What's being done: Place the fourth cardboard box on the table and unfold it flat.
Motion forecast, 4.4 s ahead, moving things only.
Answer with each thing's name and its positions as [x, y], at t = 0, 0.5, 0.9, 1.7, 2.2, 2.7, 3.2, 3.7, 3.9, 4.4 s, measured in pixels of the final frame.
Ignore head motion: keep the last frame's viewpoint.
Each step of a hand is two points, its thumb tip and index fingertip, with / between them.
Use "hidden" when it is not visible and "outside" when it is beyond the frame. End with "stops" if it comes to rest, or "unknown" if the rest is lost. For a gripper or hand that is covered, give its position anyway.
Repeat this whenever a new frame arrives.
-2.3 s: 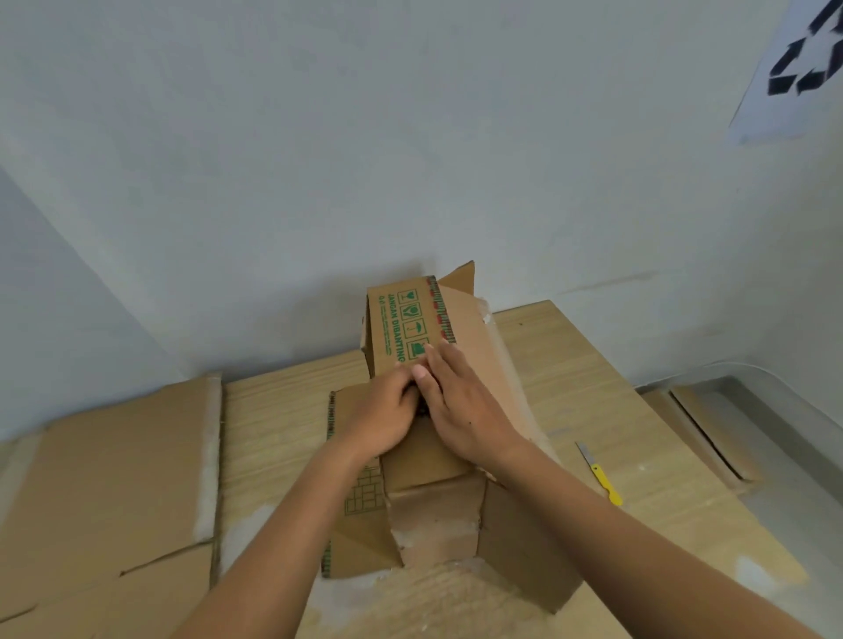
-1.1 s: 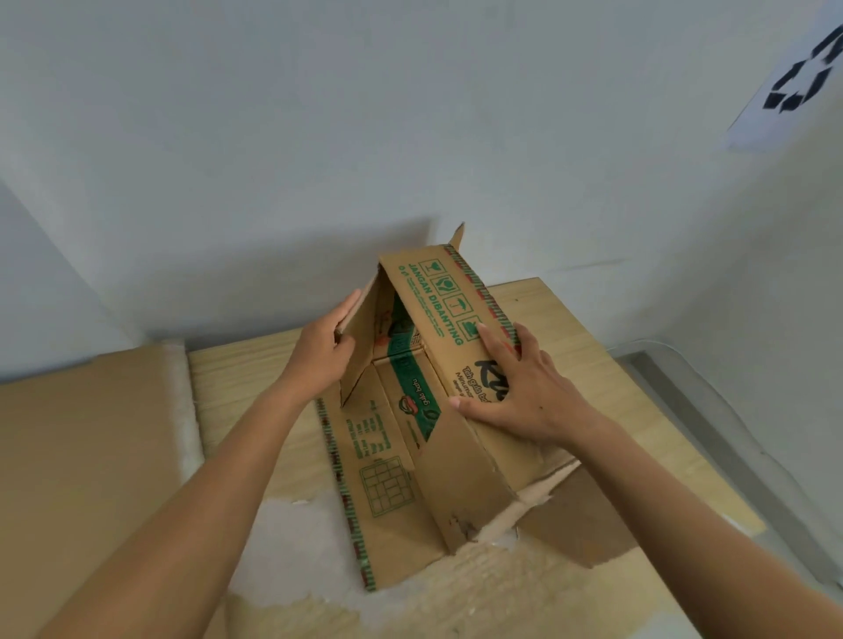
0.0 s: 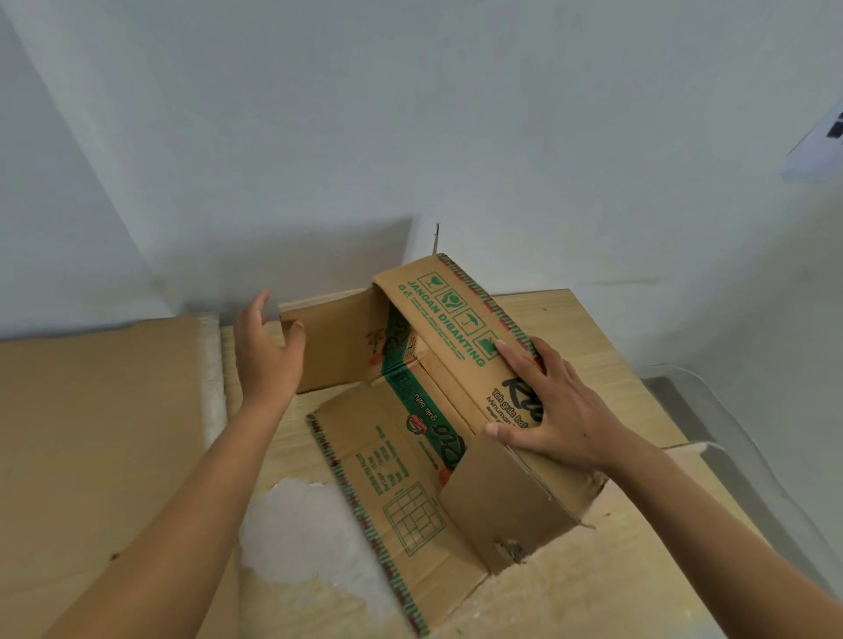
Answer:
cardboard box with green printing inside: [445, 428] [476, 453] [487, 450] [471, 454] [463, 439] [450, 433] [447, 431] [456, 431] [464, 444] [498, 421]
left hand: [296, 319]/[264, 287] [498, 435]/[498, 411] [482, 469]/[490, 445] [353, 369]/[321, 323] [306, 318]/[326, 300] [285, 270]/[301, 256] [419, 363]/[430, 329] [469, 380]/[460, 337] [498, 381]/[485, 330] [540, 354]/[508, 320]
right hand: [492, 430]/[499, 335] [504, 409]/[506, 328] [508, 402]/[524, 320] [508, 411]/[536, 316] [530, 354]/[523, 305] [407, 458]/[372, 389] [390, 471]/[383, 440] [511, 402]/[522, 367] [523, 414]/[533, 375] [586, 363]/[570, 338]

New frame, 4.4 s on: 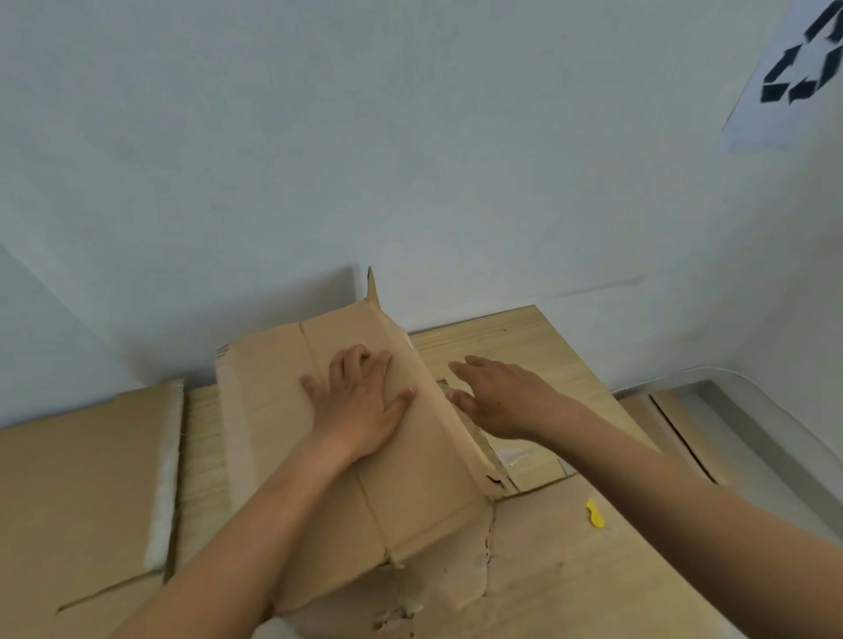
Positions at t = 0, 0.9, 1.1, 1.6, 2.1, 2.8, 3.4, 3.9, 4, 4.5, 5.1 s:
cardboard box with green printing inside: [375, 455] [389, 450] [395, 446] [410, 444] [396, 455] [379, 481] [369, 471] [374, 484] [374, 489] stops
left hand: [410, 383]/[389, 352] [423, 381]/[386, 342] [425, 383]/[386, 347] [411, 373]/[383, 339] [384, 469]/[361, 415] [232, 542]/[228, 501] [246, 489]/[234, 456] [281, 467]/[265, 444] [286, 468]/[269, 448] [326, 532]/[307, 499] [387, 600]/[368, 550]
right hand: [445, 387]/[448, 363] [419, 355]/[429, 351] [449, 337]/[454, 313] [501, 404]/[502, 374] [497, 411]/[516, 364] [507, 437]/[522, 391] [462, 403]/[476, 369] [439, 415]/[454, 387] [433, 431]/[448, 393] [412, 507]/[415, 470] [388, 579]/[393, 535]

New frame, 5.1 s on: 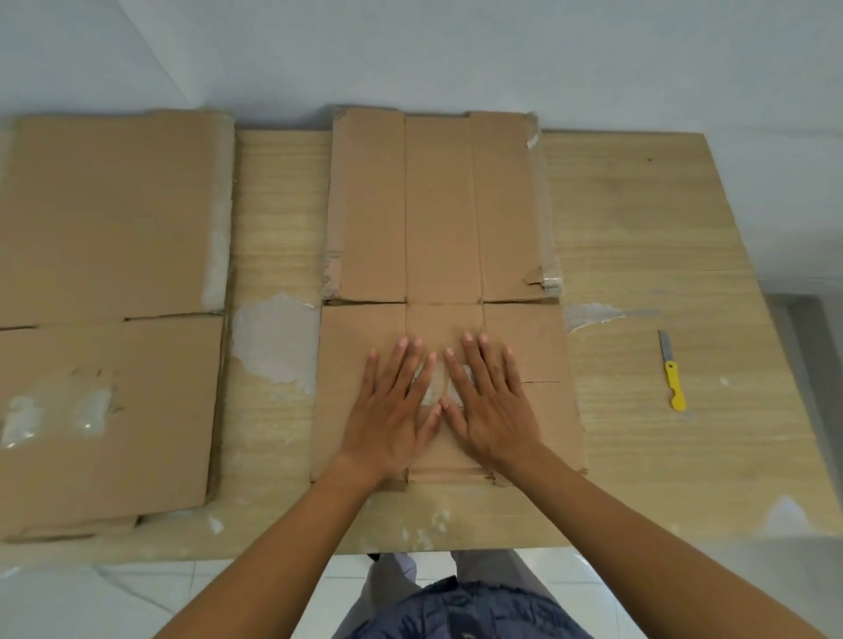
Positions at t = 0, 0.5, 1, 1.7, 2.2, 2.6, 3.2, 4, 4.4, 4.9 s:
cardboard box with green printing inside: [444, 303] [458, 299] [452, 272] [447, 221] [451, 238] [452, 277] [449, 313] [472, 336] [505, 384] [395, 376]
left hand: [438, 406]/[426, 358] [442, 349]/[427, 325] [444, 291]/[428, 250] [442, 178]/[426, 147] [422, 181]/[401, 149] [445, 284]/[433, 253] [432, 374]/[408, 325] [367, 333]/[333, 310] [354, 336]/[336, 321] [251, 295]/[246, 277]
right hand: [445, 390]/[454, 351] [471, 348]/[475, 317] [453, 281]/[463, 246] [447, 177]/[455, 151] [469, 179]/[482, 147] [455, 273]/[463, 248] [468, 373]/[477, 328] [561, 333]/[569, 306] [580, 316]/[588, 292] [529, 268]/[541, 234]

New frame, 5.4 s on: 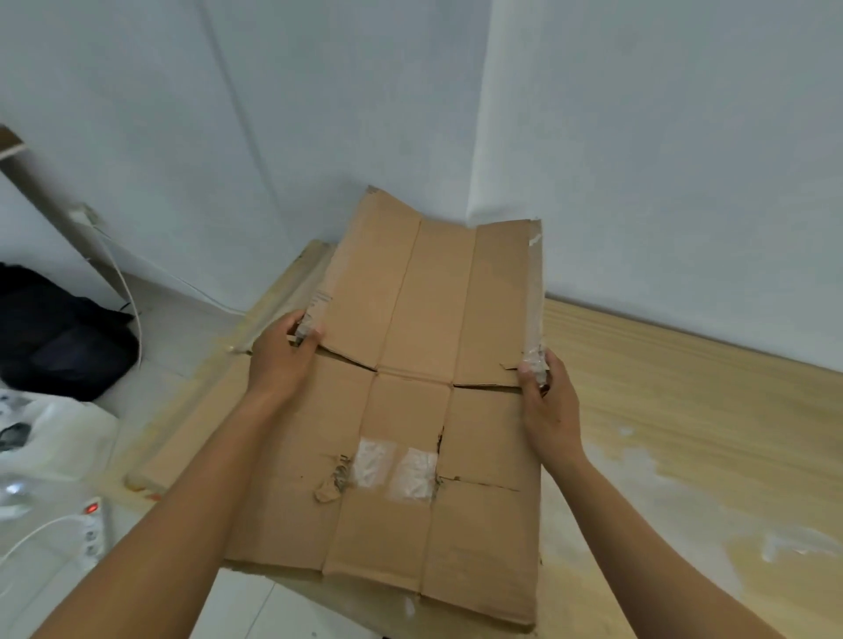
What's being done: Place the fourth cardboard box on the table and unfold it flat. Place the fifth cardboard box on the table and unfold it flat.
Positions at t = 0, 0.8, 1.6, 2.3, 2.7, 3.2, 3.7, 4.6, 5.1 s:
cardboard box with green printing inside: [412, 395] [354, 394] [337, 377] [411, 372] stops
left hand: [318, 324]/[309, 308] [302, 342]/[293, 318] [459, 394]/[449, 366] outside outside outside outside outside outside
right hand: [526, 363]/[536, 344] [434, 381]/[458, 354] [501, 409]/[524, 387] outside outside outside outside outside outside

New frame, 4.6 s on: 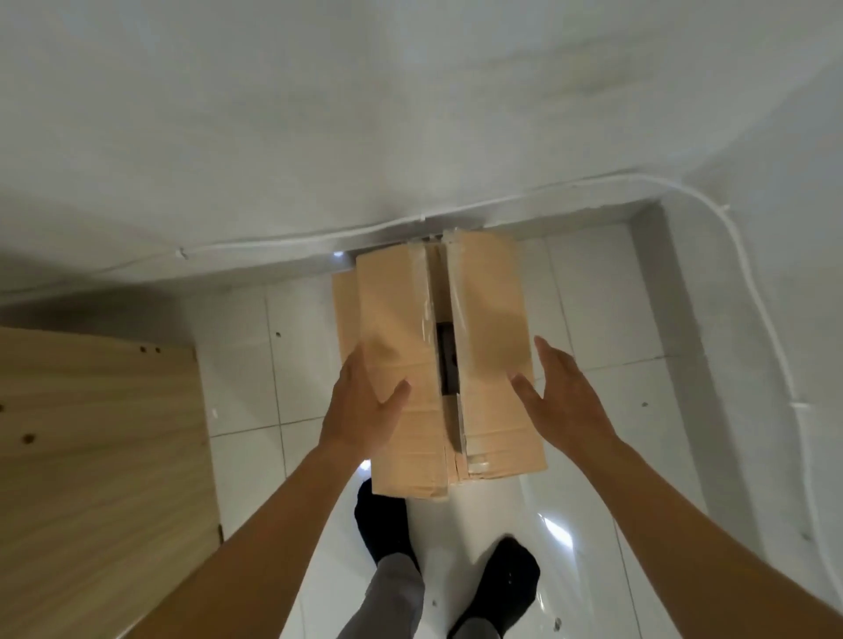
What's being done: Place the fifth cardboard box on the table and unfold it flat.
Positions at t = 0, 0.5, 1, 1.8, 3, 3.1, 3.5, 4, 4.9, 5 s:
plain taped cardboard box: [448, 362] [440, 356] [410, 377] hidden hidden hidden hidden hidden hidden hidden
left hand: [414, 375]/[369, 338] [411, 357]/[363, 343] [275, 381]/[202, 319] unknown
right hand: [512, 369]/[539, 332] [485, 347]/[520, 315] [561, 348]/[661, 228] unknown

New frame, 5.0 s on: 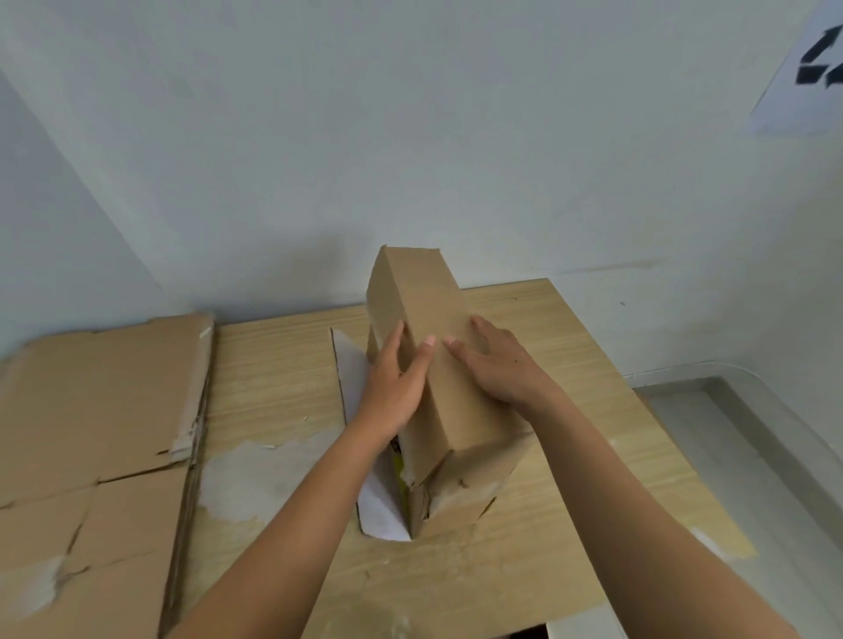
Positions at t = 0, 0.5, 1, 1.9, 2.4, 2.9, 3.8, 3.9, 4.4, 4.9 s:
plain taped cardboard box: [435, 393] [411, 395] [390, 413] [397, 428] [401, 425] [403, 423] [384, 420] stops
yellow utility knife: [572, 445] [572, 445] [572, 445] [572, 445] [557, 422] [559, 427] [387, 333] [383, 331] [375, 327] [386, 362]
left hand: [431, 334]/[403, 313] [384, 362]/[357, 330] [359, 373]/[312, 366] [396, 430]/[384, 390] [397, 430]/[383, 390] [401, 429]/[384, 390] [368, 406]/[367, 367] [367, 405]/[366, 366] [365, 401]/[366, 369] [360, 399]/[367, 369]
right hand: [446, 333]/[471, 313] [411, 360]/[422, 332] [409, 380]/[414, 364] [431, 415]/[449, 379] [551, 425]/[562, 424] [566, 431]/[578, 429] [390, 334]/[396, 337] [387, 331]/[391, 335] [378, 329]/[380, 330] [382, 365]/[388, 369]

